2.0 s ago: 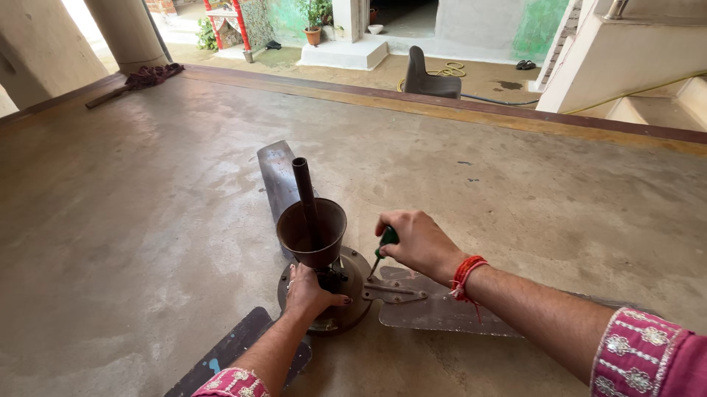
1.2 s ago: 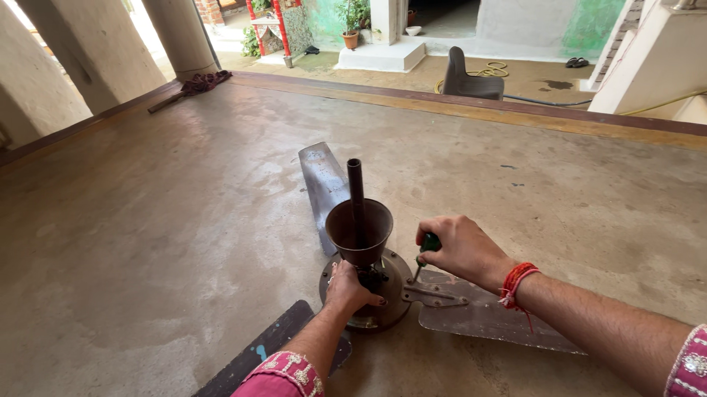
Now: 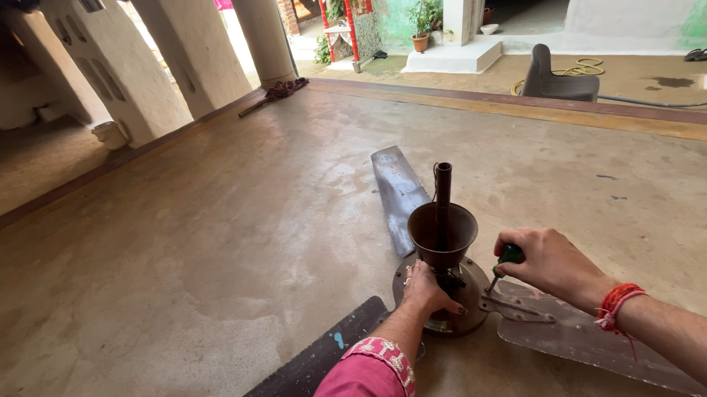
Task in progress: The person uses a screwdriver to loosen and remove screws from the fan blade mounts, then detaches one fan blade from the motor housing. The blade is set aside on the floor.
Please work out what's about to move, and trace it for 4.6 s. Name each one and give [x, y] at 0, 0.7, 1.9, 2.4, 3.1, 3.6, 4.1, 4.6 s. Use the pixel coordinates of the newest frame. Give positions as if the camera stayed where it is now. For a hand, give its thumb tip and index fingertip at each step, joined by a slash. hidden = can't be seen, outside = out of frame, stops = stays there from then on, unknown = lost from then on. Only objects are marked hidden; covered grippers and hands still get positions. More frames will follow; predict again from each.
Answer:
green-handled screwdriver: [505, 264] [517, 263] [524, 260] [527, 260] [519, 264] [504, 271] [507, 270] [522, 270]
left hand: [464, 314]/[425, 258] [456, 312]/[431, 263] [454, 314]/[436, 271] [456, 314]/[435, 271] [455, 316]/[434, 275] [452, 316]/[434, 272] [455, 316]/[425, 277] [455, 316]/[425, 280]
right hand: [493, 267]/[504, 258] [513, 269]/[513, 256] [515, 248]/[525, 251] [516, 250]/[525, 253] [512, 254]/[518, 257] [484, 255]/[498, 250] [498, 262]/[503, 251] [533, 262]/[522, 261]

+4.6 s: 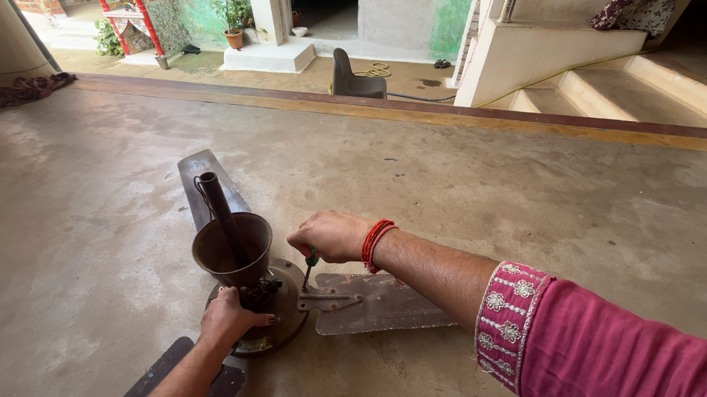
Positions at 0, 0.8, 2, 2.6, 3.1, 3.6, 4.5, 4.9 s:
green-handled screwdriver: [312, 260] [299, 272] [313, 271] [308, 273] [304, 274] [308, 269] [317, 266] [314, 267]
right hand: [320, 250]/[310, 252] [296, 260]/[296, 263] [316, 255]/[323, 256] [312, 258]/[316, 266] [308, 263]/[304, 257] [307, 264]/[308, 268] [316, 266]/[319, 258] [317, 265]/[317, 253]

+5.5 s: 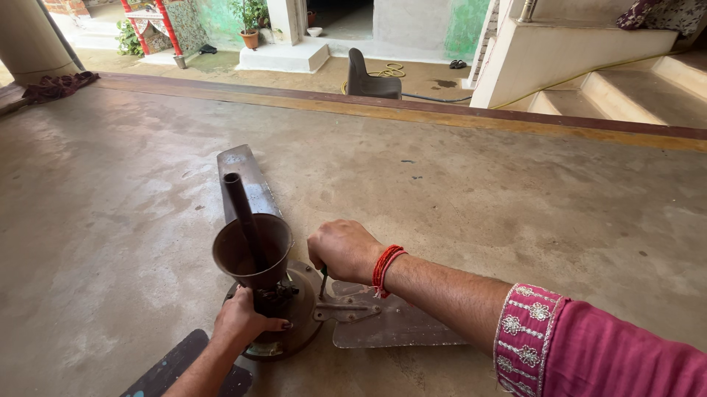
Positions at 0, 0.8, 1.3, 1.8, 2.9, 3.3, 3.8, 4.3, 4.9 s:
green-handled screwdriver: [325, 270] [332, 269] [326, 279] [331, 273] [334, 270] [327, 270] [322, 271] [324, 274] [318, 255]
left hand: [287, 330]/[254, 292] [283, 327]/[252, 295] [282, 326]/[249, 296] [281, 327]/[252, 291] [282, 325]/[252, 291] [283, 326]/[253, 289] [284, 327]/[251, 294] [289, 327]/[260, 283] [284, 318]/[243, 279]
right hand: [328, 257]/[323, 267] [340, 273]/[333, 256] [307, 271]/[332, 267] [339, 263]/[331, 265] [340, 268]/[343, 261] [339, 254]/[334, 262] [318, 256]/[320, 267] [315, 276]/[317, 264] [302, 259]/[311, 242]

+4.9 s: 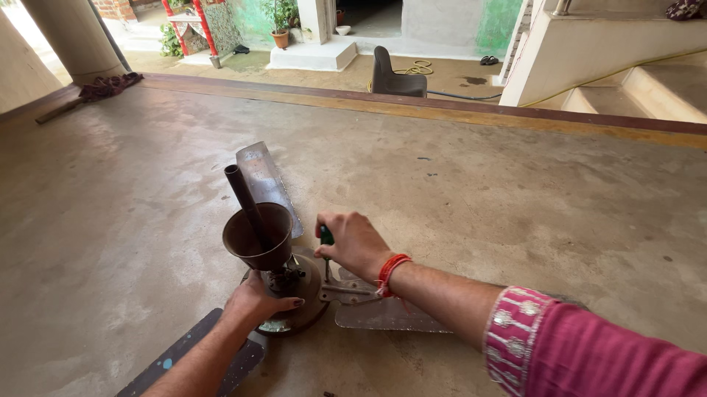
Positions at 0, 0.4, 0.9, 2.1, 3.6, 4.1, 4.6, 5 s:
green-handled screwdriver: [327, 246] [321, 249] [313, 245] [321, 241] [320, 236] [330, 239] stops
left hand: [296, 305]/[260, 268] [279, 314]/[249, 288] [314, 264]/[309, 225] [326, 243]/[314, 231] [325, 247]/[322, 236] [328, 249]/[325, 240] [335, 245]/[325, 226] [329, 246]/[324, 240]
right hand: [312, 249]/[321, 234] [315, 255]/[319, 228] [315, 240]/[313, 224] [332, 244]/[323, 208] [315, 236]/[313, 218] [321, 238]/[317, 204] [324, 234]/[328, 221] [318, 240]/[327, 220]

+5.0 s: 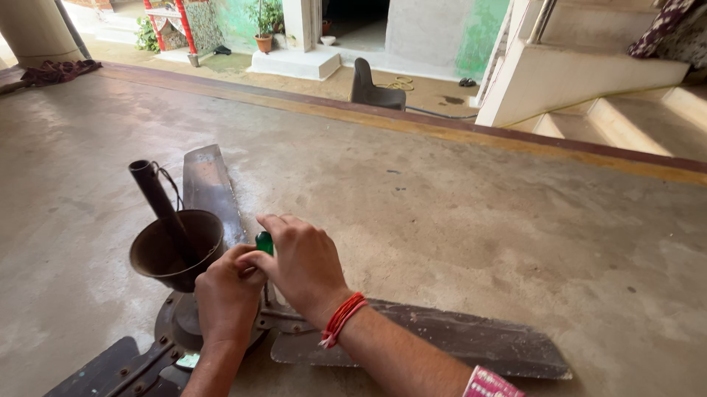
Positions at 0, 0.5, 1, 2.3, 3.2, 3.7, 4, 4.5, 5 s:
left hand: [266, 261]/[262, 253] [267, 261]/[260, 233] [265, 259]/[255, 251] [267, 266]/[266, 246] [272, 267]/[271, 246] [268, 268]/[260, 254] [271, 270]/[269, 250] [275, 262]/[265, 249] [271, 258]/[267, 243]
right hand: [247, 254]/[263, 232] [263, 242]/[265, 237] [246, 259]/[270, 235] [263, 254]/[257, 239] [267, 257]/[261, 249] [254, 261]/[262, 243] [268, 255]/[258, 244] [258, 254]/[258, 238] [267, 240]/[259, 228]

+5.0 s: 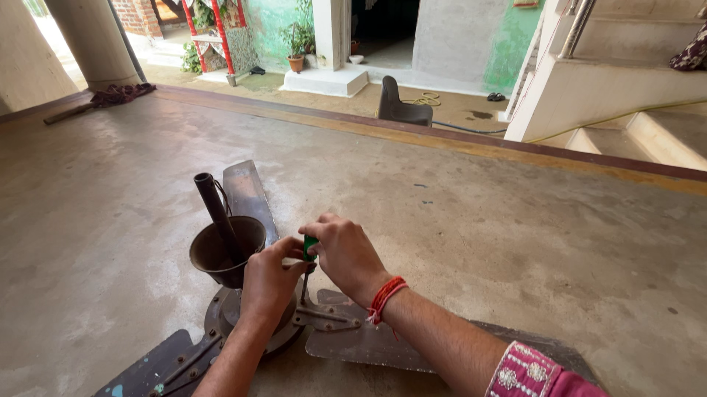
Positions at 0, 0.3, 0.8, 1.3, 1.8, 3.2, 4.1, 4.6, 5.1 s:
left hand: [310, 262]/[307, 249] [306, 262]/[306, 245] [304, 266]/[303, 245] [304, 264]/[293, 254] [303, 266]/[302, 249] [308, 259]/[305, 240] [311, 261]/[308, 250] stops
right hand: [309, 246]/[301, 234] [311, 246]/[305, 233] [306, 250]/[289, 242] [291, 262]/[308, 247] [307, 246]/[301, 252] [295, 258]/[300, 227] [305, 259]/[315, 248] stops

